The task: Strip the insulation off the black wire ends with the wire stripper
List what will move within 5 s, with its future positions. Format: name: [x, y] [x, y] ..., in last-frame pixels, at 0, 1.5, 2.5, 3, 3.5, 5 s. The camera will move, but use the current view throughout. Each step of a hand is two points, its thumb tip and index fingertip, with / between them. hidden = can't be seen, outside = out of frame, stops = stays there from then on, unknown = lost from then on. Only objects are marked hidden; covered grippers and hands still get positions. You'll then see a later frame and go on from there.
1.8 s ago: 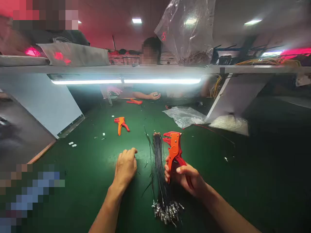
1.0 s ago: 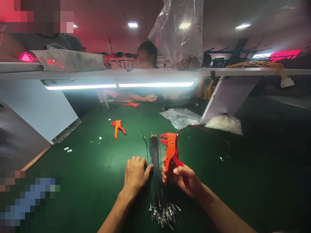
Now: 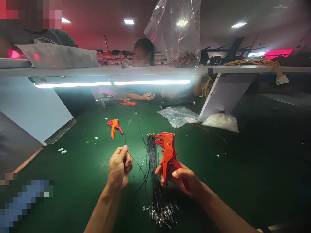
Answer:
red-orange wire stripper: [169, 157] [165, 161] [166, 157] [163, 168] [163, 173] [170, 159]
thin black wire: [133, 157] [123, 152] [125, 148] [115, 154] [115, 154] [128, 153]
left hand: [129, 146]/[126, 155] [131, 153]/[130, 161] [143, 155]/[143, 165] [119, 148]/[119, 159] [118, 148]/[119, 156] [142, 156]/[140, 159]
right hand: [174, 177]/[162, 165] [167, 183]/[159, 171] [163, 166]/[164, 171] [169, 185]/[158, 181] [170, 193]/[158, 190] [172, 179]/[156, 162]

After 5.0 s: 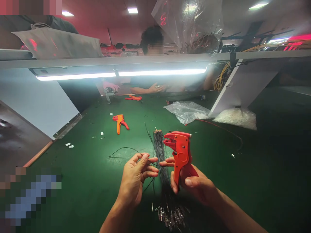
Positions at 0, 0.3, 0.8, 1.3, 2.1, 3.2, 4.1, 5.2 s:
red-orange wire stripper: [182, 159] [178, 164] [181, 159] [184, 162] [179, 175] [181, 174] [178, 175] [180, 170]
thin black wire: [135, 150] [138, 153] [139, 154] [141, 155] [129, 150] [128, 154] [124, 153] [129, 152]
left hand: [150, 154]/[148, 158] [154, 155]/[155, 157] [157, 156]/[156, 161] [159, 160]/[158, 165] [142, 150]/[146, 154] [145, 154]/[148, 161] [144, 151]/[146, 161] [147, 152]/[147, 163]
right hand: [186, 182]/[166, 162] [183, 188]/[163, 169] [185, 183]/[167, 162] [190, 190]/[167, 167] [192, 209]/[164, 188] [190, 201]/[176, 196] [191, 207]/[171, 195] [185, 193]/[178, 195]

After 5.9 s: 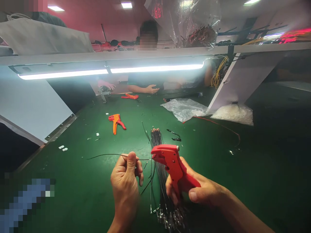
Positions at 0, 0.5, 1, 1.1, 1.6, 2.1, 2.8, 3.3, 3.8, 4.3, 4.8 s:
red-orange wire stripper: [177, 172] [183, 148] [181, 150] [184, 148] [190, 146] [183, 147] [182, 160] [177, 164] [176, 166] stops
thin black wire: [121, 155] [133, 158] [136, 160] [136, 162] [136, 168] [144, 162] [131, 174] [134, 178] [134, 183] [134, 187] [134, 190]
left hand: [135, 152]/[136, 163] [155, 161]/[154, 174] [160, 163]/[160, 177] [163, 165]/[163, 179] [167, 169]/[168, 180] [167, 164]/[165, 175] [151, 164]/[154, 170] [155, 167]/[160, 173] [158, 167]/[161, 177] [159, 168]/[163, 180] [158, 170]/[162, 181]
right hand: [193, 200]/[168, 169] [177, 166]/[168, 163] [174, 171]/[172, 175] [176, 168]/[174, 172] [183, 159]/[179, 162] [173, 165]/[171, 166] [190, 184]/[172, 156] [188, 189]/[175, 174] [184, 190]/[172, 176] [180, 183]/[173, 179] [184, 189]/[175, 180]

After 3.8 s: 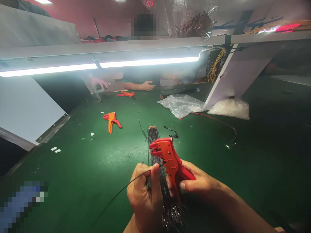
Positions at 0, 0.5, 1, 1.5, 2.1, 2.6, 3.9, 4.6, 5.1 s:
red-orange wire stripper: [173, 164] [173, 165] [174, 166] [176, 161] [182, 147] [178, 156] [173, 160] [178, 164] [179, 169]
thin black wire: [128, 185] [128, 189] [128, 192] [126, 190] [123, 189] [124, 189] [127, 191] [117, 166] [117, 160]
left hand: [153, 166]/[157, 177] [154, 168]/[158, 180] [153, 170]/[158, 181] [150, 169]/[155, 178] [147, 169]/[151, 180] [149, 168]/[154, 179] [154, 167]/[158, 176] [139, 156]/[143, 171] [131, 153]/[135, 165]
right hand: [181, 189]/[168, 175] [176, 182]/[170, 178] [180, 188]/[171, 179] [183, 183]/[165, 169] [183, 159]/[184, 170] [181, 172]/[171, 172] [174, 173]/[177, 184] [186, 185]/[172, 187] [190, 194]/[174, 192]

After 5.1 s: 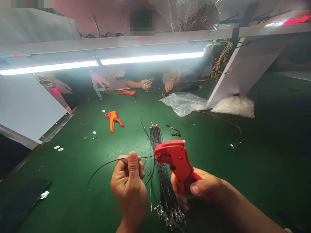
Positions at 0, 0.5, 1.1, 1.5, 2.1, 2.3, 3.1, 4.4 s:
red-orange wire stripper: [182, 169] [181, 173] [182, 173] [182, 170] [182, 173] [179, 177] [177, 173] [177, 173]
thin black wire: [119, 159] [120, 161] [119, 162] [121, 162] [121, 162] [114, 162] [118, 153] [124, 152]
left hand: [134, 152]/[137, 164] [137, 153]/[142, 165] [139, 154]/[144, 169] [140, 154]/[145, 168] [140, 154]/[144, 171] [138, 154]/[140, 173] [140, 146]/[139, 163] [146, 148]/[143, 165]
right hand: [195, 194]/[178, 192] [191, 200]/[177, 198] [190, 198]/[179, 199] [188, 192]/[182, 199] [191, 197]/[180, 199] [196, 205]/[174, 200] [190, 202]/[171, 195] [183, 199]/[174, 200]

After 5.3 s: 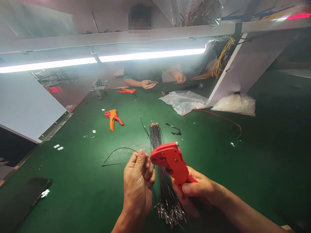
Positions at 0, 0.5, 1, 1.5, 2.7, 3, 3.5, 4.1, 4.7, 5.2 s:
red-orange wire stripper: [179, 170] [180, 160] [190, 146] [183, 150] [177, 149] [180, 148] [180, 154] [180, 155] stops
thin black wire: [126, 148] [123, 150] [140, 159] [140, 158] [142, 158] [145, 157] [136, 157] [129, 172] [133, 185] [136, 190]
left hand: [149, 149]/[144, 162] [142, 146]/[141, 162] [170, 160]/[169, 171] [170, 162]/[171, 173] [170, 160]/[169, 172] [167, 160]/[167, 165] [151, 153]/[150, 156] [156, 159]/[159, 158] [164, 163]/[169, 161] [165, 164]/[170, 162]
right hand: [180, 188]/[182, 198] [191, 184]/[169, 167] [181, 161]/[180, 153] [179, 166]/[176, 161] [174, 166]/[173, 159] [178, 166]/[175, 159] [190, 177]/[178, 168] [189, 180]/[177, 169] [186, 180]/[176, 174] [179, 171]/[182, 175]

